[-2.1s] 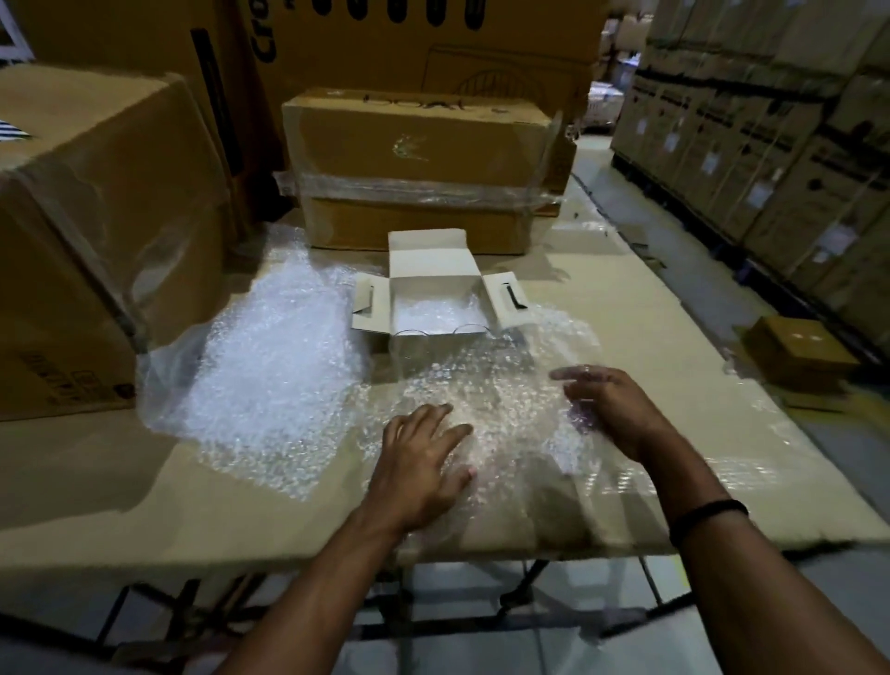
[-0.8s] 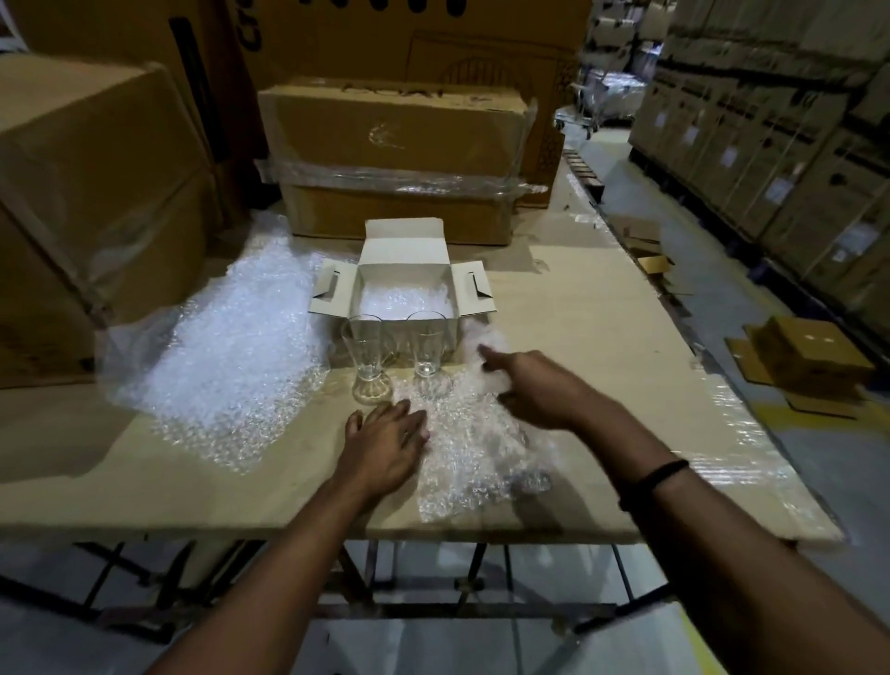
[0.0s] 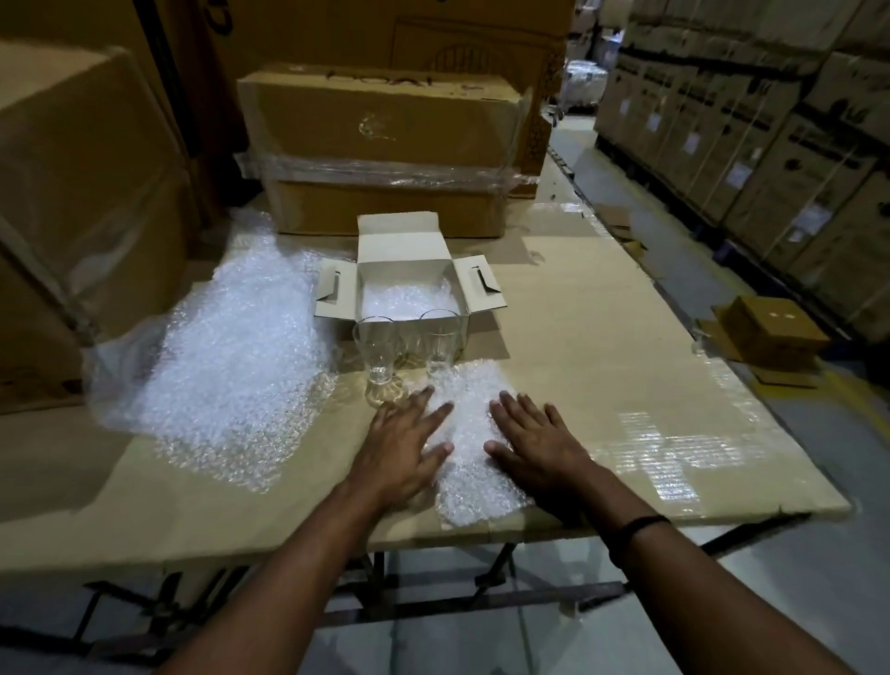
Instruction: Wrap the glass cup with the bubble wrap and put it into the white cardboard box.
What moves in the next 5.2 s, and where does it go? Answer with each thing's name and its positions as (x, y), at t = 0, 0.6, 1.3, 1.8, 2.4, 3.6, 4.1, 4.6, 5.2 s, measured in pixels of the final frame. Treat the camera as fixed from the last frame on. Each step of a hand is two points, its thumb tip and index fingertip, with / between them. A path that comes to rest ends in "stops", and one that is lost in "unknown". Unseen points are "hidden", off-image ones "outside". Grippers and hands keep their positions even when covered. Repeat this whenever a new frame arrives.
clear footed glass cup: (378, 356) (378, 356) (378, 356) (378, 356) (365, 365) (359, 383) (367, 381) (372, 376) (374, 379)
bubble wrap sheet: (470, 443) (478, 440) (450, 419) (458, 427) (410, 344) (351, 350) (365, 364) (365, 366) (366, 377)
left hand: (453, 441)/(449, 398) (458, 448)/(453, 399) (418, 421)/(442, 387) (371, 409)/(378, 382) (375, 393)/(364, 366) (380, 398)/(368, 374) (379, 396)/(371, 365) (376, 403)/(373, 372) (378, 400)/(370, 363)
right hand: (489, 444)/(494, 399) (506, 434)/(523, 431) (452, 472)/(459, 449) (482, 420)/(484, 416) (446, 384)/(431, 357) (359, 361)/(359, 332) (376, 360)/(369, 361) (420, 365)/(376, 368) (391, 361)/(347, 357)

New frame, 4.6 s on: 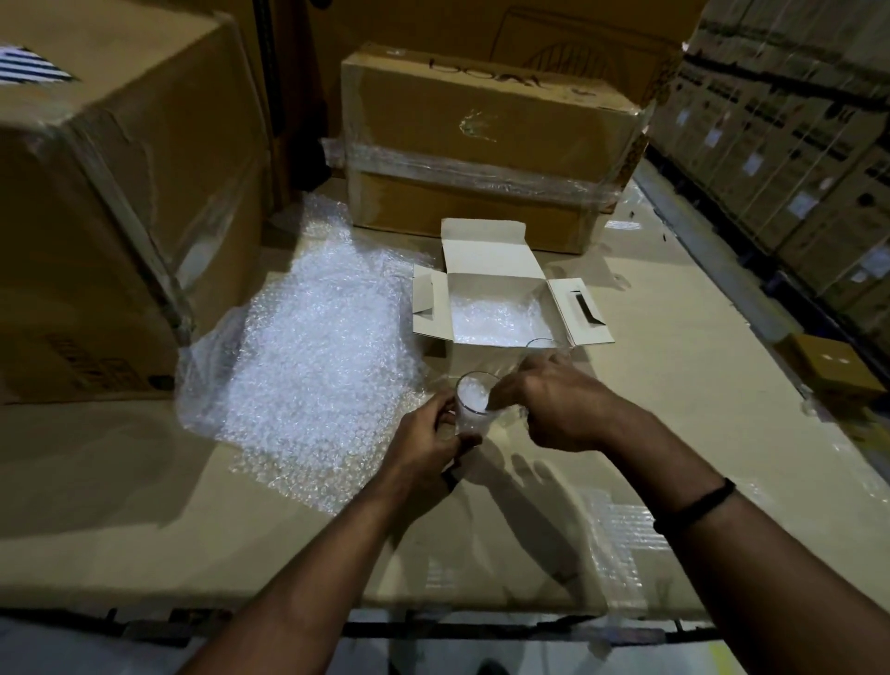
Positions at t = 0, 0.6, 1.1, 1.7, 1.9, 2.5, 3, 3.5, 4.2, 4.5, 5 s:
clear footed glass cup: (474, 408) (475, 411) (463, 397) stops
bubble wrap sheet: (474, 399) (476, 412) (462, 389) stops
bubble wrap sheet: hidden hidden hidden (324, 375) (332, 372) (329, 455) (419, 436) (599, 440) (623, 462) (646, 469) (632, 441)
left hand: (478, 439)/(476, 403) (482, 436)/(470, 392) (471, 413)/(451, 383) (366, 404)/(361, 398) (331, 366)/(335, 367) (362, 455)/(362, 434) (338, 378)/(337, 368) (560, 484)/(564, 463) (618, 492)/(608, 452) (596, 492)/(580, 448) (566, 478)/(557, 445)
right hand: (541, 408)/(485, 402) (507, 399)/(454, 387) (526, 433)/(497, 393) (478, 458)/(482, 433) (478, 459)/(483, 437) (386, 416)/(408, 429) (488, 394)/(479, 381) (673, 439)/(700, 429) (698, 434)/(685, 440) (749, 420)/(729, 410) (606, 495)/(597, 440)

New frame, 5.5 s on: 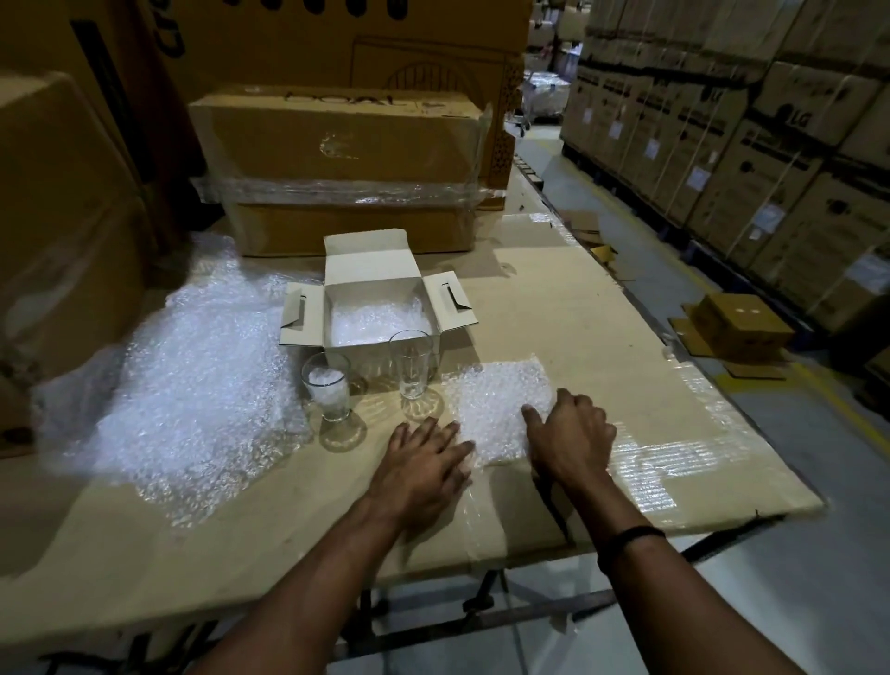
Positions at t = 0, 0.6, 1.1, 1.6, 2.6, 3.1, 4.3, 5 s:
clear footed glass cup: (331, 395) (331, 395) (331, 395) (331, 395) (344, 415) (347, 414) (333, 416) (328, 408)
bubble wrap sheet: (498, 411) (521, 430) (487, 426) (484, 441) (321, 380) (322, 384) (327, 403) (326, 396)
left hand: (466, 462)/(473, 433) (502, 461)/(503, 434) (458, 445)/(471, 417) (405, 438)/(413, 425) (355, 438)/(334, 403) (353, 433)/(336, 403) (348, 431)/(333, 388) (349, 431)/(326, 383)
right hand: (531, 405)/(559, 399) (556, 423)/(539, 377) (503, 451)/(528, 458) (509, 432)/(501, 423) (346, 385)/(346, 378) (362, 381)/(328, 378) (345, 397)/(335, 397) (361, 408)/(332, 397)

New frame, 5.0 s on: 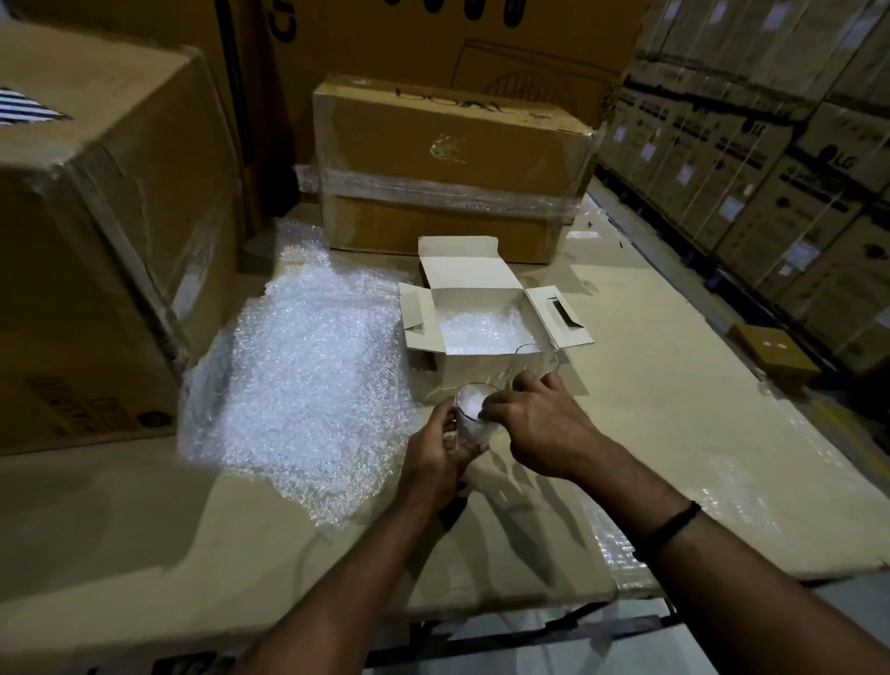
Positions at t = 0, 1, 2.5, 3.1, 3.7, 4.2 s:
clear footed glass cup: (473, 419) (497, 345) (465, 329) stops
bubble wrap sheet: (474, 406) (503, 325) hidden hidden hidden hidden
bubble wrap sheet: hidden hidden (378, 426) (409, 438) (549, 462) (590, 471)
left hand: (498, 445)/(472, 393) (466, 428)/(451, 387) (416, 397)/(412, 366) (440, 466)/(436, 469) (546, 525)/(540, 521) (631, 507)/(620, 459)
right hand: (517, 424)/(476, 408) (500, 330)/(529, 295) (481, 416)/(477, 401) (459, 390)/(463, 415) (636, 447)/(633, 425) (699, 458)/(676, 423)

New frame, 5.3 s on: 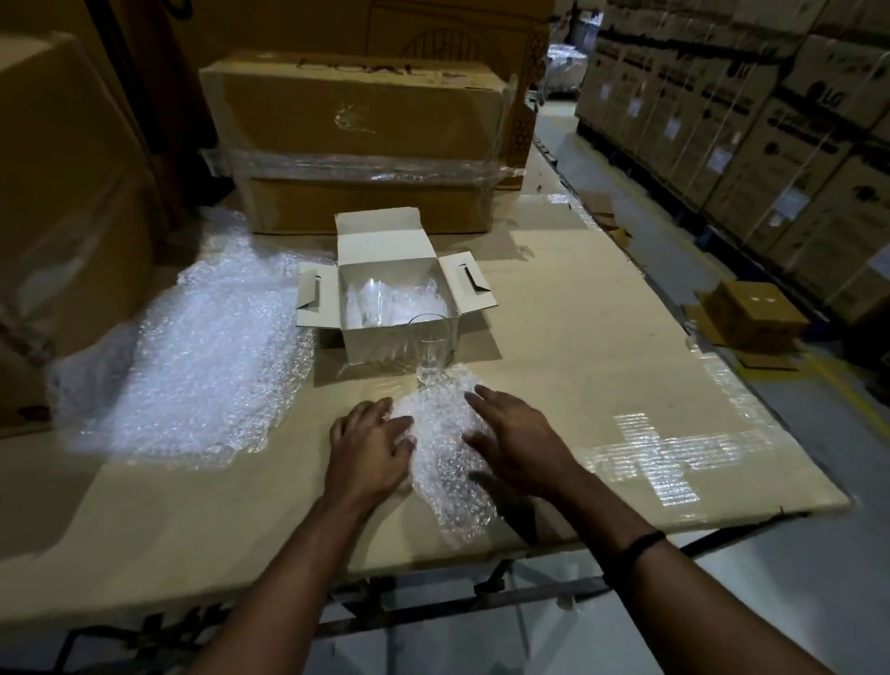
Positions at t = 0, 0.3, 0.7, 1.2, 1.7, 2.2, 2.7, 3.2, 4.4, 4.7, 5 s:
bubble wrap sheet: (448, 452) (456, 453) (465, 443) (426, 427) (448, 433) (494, 360) (467, 288) (425, 319) (433, 335) (431, 337) (430, 344)
left hand: (410, 436)/(410, 417) (429, 449)/(430, 422) (432, 455)/(433, 426) (399, 447)/(412, 439) (391, 443)/(405, 415) (406, 406)/(403, 376) (442, 367)/(420, 352) (447, 366)/(426, 357) (442, 366)/(422, 346) stops
right hand: (465, 437)/(469, 394) (475, 437)/(489, 393) (500, 439)/(508, 431) (431, 473)/(439, 459) (471, 433)/(470, 422) (517, 387)/(505, 368) (478, 297)/(483, 292) (445, 340)/(430, 344) (469, 322)/(437, 305) (455, 352)/(423, 342) (466, 325)/(425, 318)

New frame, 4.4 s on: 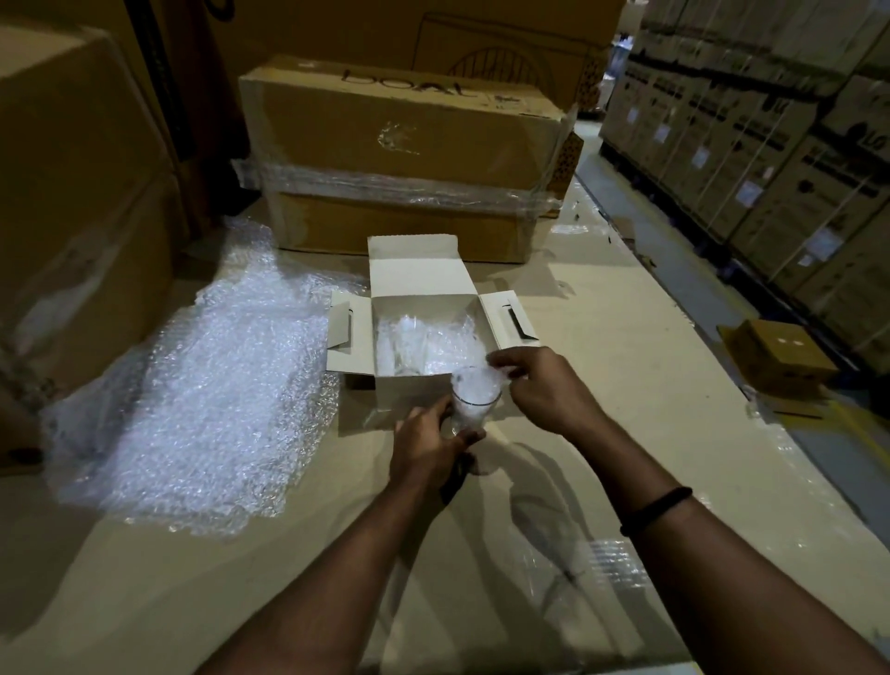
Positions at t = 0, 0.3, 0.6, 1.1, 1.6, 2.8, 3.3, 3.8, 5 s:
bubble wrap sheet: (477, 390) (473, 390) (473, 400) (474, 403) stops
bubble wrap sheet: hidden hidden hidden hidden hidden (226, 409) (277, 478) (457, 481) (558, 518)
left hand: (484, 425)/(459, 395) (488, 428)/(462, 405) (487, 424)/(464, 399) (490, 426)/(466, 401) (486, 438)/(455, 396) (244, 416)/(242, 415) (331, 560)/(338, 546) (456, 601)/(453, 583) (526, 518)/(518, 493)
right hand: (524, 384)/(486, 358) (504, 416)/(465, 397) (521, 388)/(471, 373) (512, 392)/(475, 381) (511, 412)/(470, 385) (338, 471)/(361, 427) (332, 441)/(333, 441) (522, 471)/(534, 466) (593, 501)/(598, 467)

